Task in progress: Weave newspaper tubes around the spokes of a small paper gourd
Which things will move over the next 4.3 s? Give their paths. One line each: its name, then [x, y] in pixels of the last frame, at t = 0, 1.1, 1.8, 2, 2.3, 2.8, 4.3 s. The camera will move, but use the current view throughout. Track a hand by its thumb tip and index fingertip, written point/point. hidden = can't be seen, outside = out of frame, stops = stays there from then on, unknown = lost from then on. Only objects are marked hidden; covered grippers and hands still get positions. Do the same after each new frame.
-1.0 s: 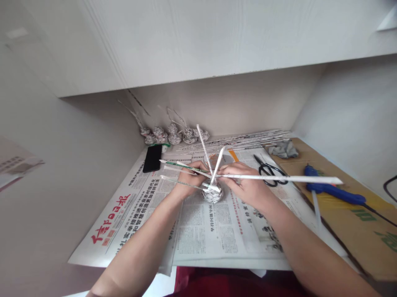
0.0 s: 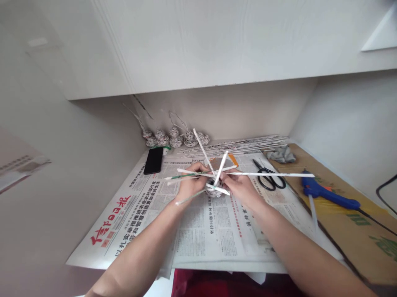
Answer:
left hand: [211, 173]/[208, 176] [214, 178]/[213, 177] [217, 178]/[214, 178] [218, 178]/[216, 174] [218, 177]/[216, 177] [219, 176]/[216, 175] [219, 178]/[217, 181]
right hand: [220, 172]/[218, 174] [218, 178]/[219, 177] [226, 182]/[220, 180] [224, 182]/[218, 180] [223, 180]/[220, 179] [225, 174]/[225, 173] [225, 183]/[224, 178]

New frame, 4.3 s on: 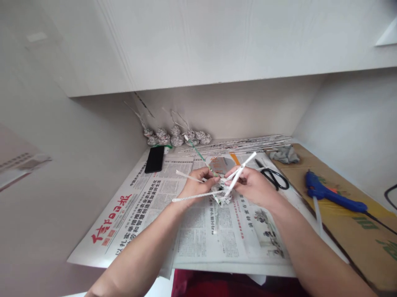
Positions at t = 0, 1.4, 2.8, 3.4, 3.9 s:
left hand: [221, 178]/[218, 181] [221, 188]/[223, 188] [219, 182]/[220, 184] [217, 179]/[216, 180] [220, 179]/[218, 181]
right hand: [227, 183]/[226, 178] [222, 187]/[216, 191] [223, 182]/[226, 186] [225, 179]/[224, 182] [225, 175]/[223, 180]

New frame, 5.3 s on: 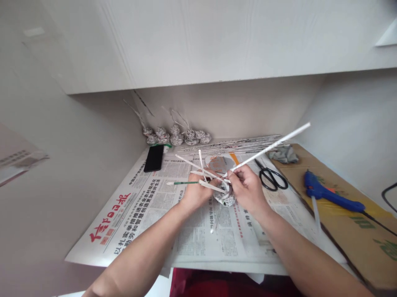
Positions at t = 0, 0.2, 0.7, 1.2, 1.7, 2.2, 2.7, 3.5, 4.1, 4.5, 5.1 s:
half-woven paper gourd with spokes: [224, 194] [223, 194] [224, 194] [224, 195] [223, 195] [225, 193] [223, 188] [222, 186] [222, 186] [219, 187] [218, 187]
left hand: [220, 180]/[222, 181] [219, 179]/[220, 180] [219, 178]/[220, 179] [220, 179]/[222, 181] [217, 179]/[220, 178] [219, 175]/[219, 174] [220, 175]/[223, 176] [219, 175]/[224, 176] [217, 174]/[222, 173] [214, 174]/[219, 174] [216, 175]/[218, 171]
right hand: [228, 171]/[230, 175] [226, 173]/[229, 176] [226, 176]/[223, 173] [228, 176]/[225, 172] [223, 180]/[224, 181] [225, 170]/[225, 173] [229, 170]/[228, 166] [234, 165]/[229, 174] [225, 174]/[230, 177] [220, 179]/[224, 177] [223, 175]/[224, 175]

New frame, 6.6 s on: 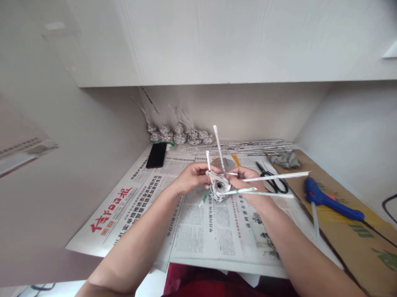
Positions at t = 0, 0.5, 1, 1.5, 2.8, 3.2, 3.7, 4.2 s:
half-woven paper gourd with spokes: [220, 190] [217, 192] [216, 191] [217, 192] [210, 210] [209, 206] [207, 202] [205, 206]
blue hot glue gun: [318, 196] [318, 196] [318, 196] [318, 196] [318, 196] [318, 196] [320, 196] [326, 201]
left hand: [219, 181]/[221, 174] [225, 183]/[221, 173] [223, 177]/[216, 176] [221, 176]/[218, 175] [211, 187]/[213, 185] [211, 185]/[213, 183] [209, 183]/[211, 180] [211, 187]/[213, 183]
right hand: [224, 175]/[227, 177] [222, 181]/[224, 181] [223, 179]/[224, 183] [223, 178]/[223, 180] [220, 195]/[212, 190] [243, 196]/[238, 185] [327, 204]/[328, 189] [315, 207]/[310, 202]

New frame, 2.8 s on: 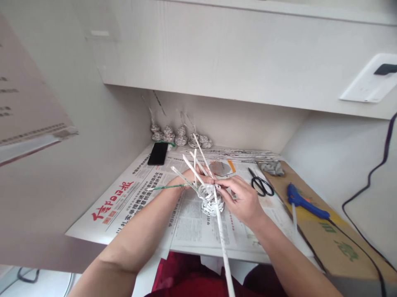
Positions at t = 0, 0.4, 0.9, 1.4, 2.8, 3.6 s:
blue hot glue gun: [298, 199] [298, 199] [298, 199] [302, 198] [258, 212] [257, 212]
left hand: [214, 183]/[213, 182] [213, 181]/[214, 181] [211, 179]/[212, 178] [213, 182]/[214, 181] [218, 191]/[219, 187] [218, 192]/[218, 190]
right hand: [221, 188]/[215, 184] [239, 192]/[235, 182] [304, 205]/[305, 193] [294, 204]/[290, 201] [261, 227]/[264, 244] [260, 227]/[262, 237]

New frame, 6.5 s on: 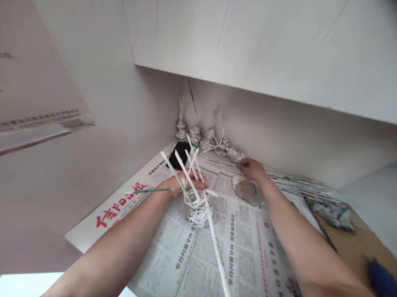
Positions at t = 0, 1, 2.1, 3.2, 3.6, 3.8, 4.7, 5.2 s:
half-woven paper gourd with spokes: [198, 210] [200, 210] [200, 210] [199, 208] [200, 208] [198, 204] [196, 199] hidden
finished woven paper gourd: [235, 154] [235, 154] [243, 151] stops
spare rolled newspaper tube: [234, 164] [242, 155] [234, 157] [232, 162] [229, 165] [230, 163] stops
right hand: [238, 165]/[239, 165] [246, 158]/[244, 156] [235, 158]/[235, 155] [233, 161]/[229, 159] [228, 166]/[227, 166] [230, 163]/[228, 164] [231, 162]/[228, 163] [230, 161]/[230, 161]

